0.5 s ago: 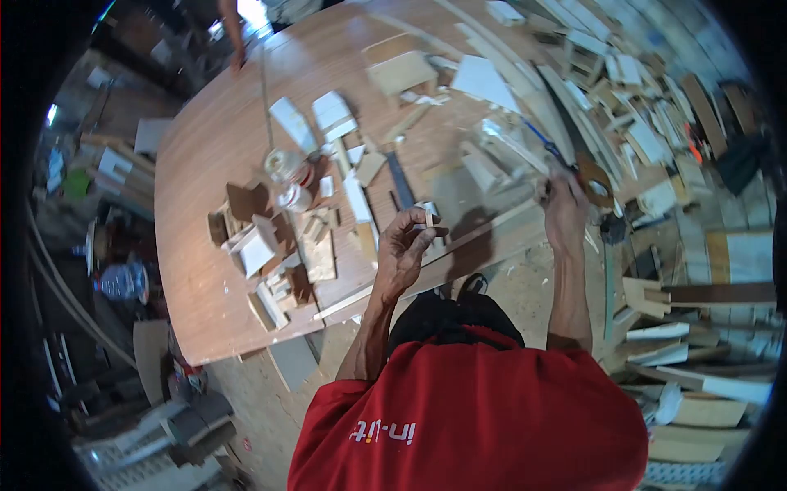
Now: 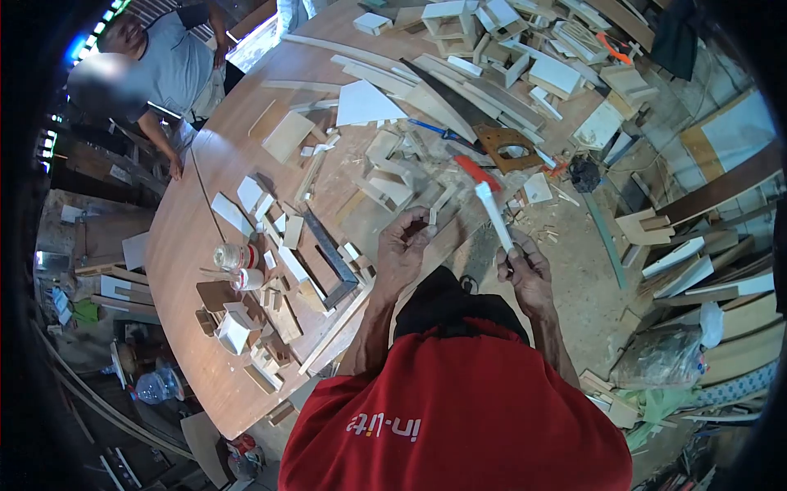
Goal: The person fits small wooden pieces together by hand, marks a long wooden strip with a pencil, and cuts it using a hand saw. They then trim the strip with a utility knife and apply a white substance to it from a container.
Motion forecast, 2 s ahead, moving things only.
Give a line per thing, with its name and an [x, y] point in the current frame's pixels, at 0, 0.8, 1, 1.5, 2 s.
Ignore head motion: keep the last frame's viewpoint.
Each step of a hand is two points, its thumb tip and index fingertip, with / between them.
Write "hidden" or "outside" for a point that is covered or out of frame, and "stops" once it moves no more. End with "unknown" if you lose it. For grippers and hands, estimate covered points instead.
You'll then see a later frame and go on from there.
small wooden piece: [433, 217] [453, 193] [457, 195] [455, 191] [470, 194]
wooden stick with white tip: [496, 218] [487, 200] [487, 198] [500, 206] [503, 206]
left hand: [432, 231]/[430, 217] [449, 204]/[451, 190] [450, 206]/[453, 193] [451, 202]/[453, 189] [463, 204]/[466, 192]
right hand: [514, 249]/[508, 236] [510, 229]/[509, 212] [515, 228]/[510, 211] [521, 228]/[516, 217] [525, 227]/[518, 218]

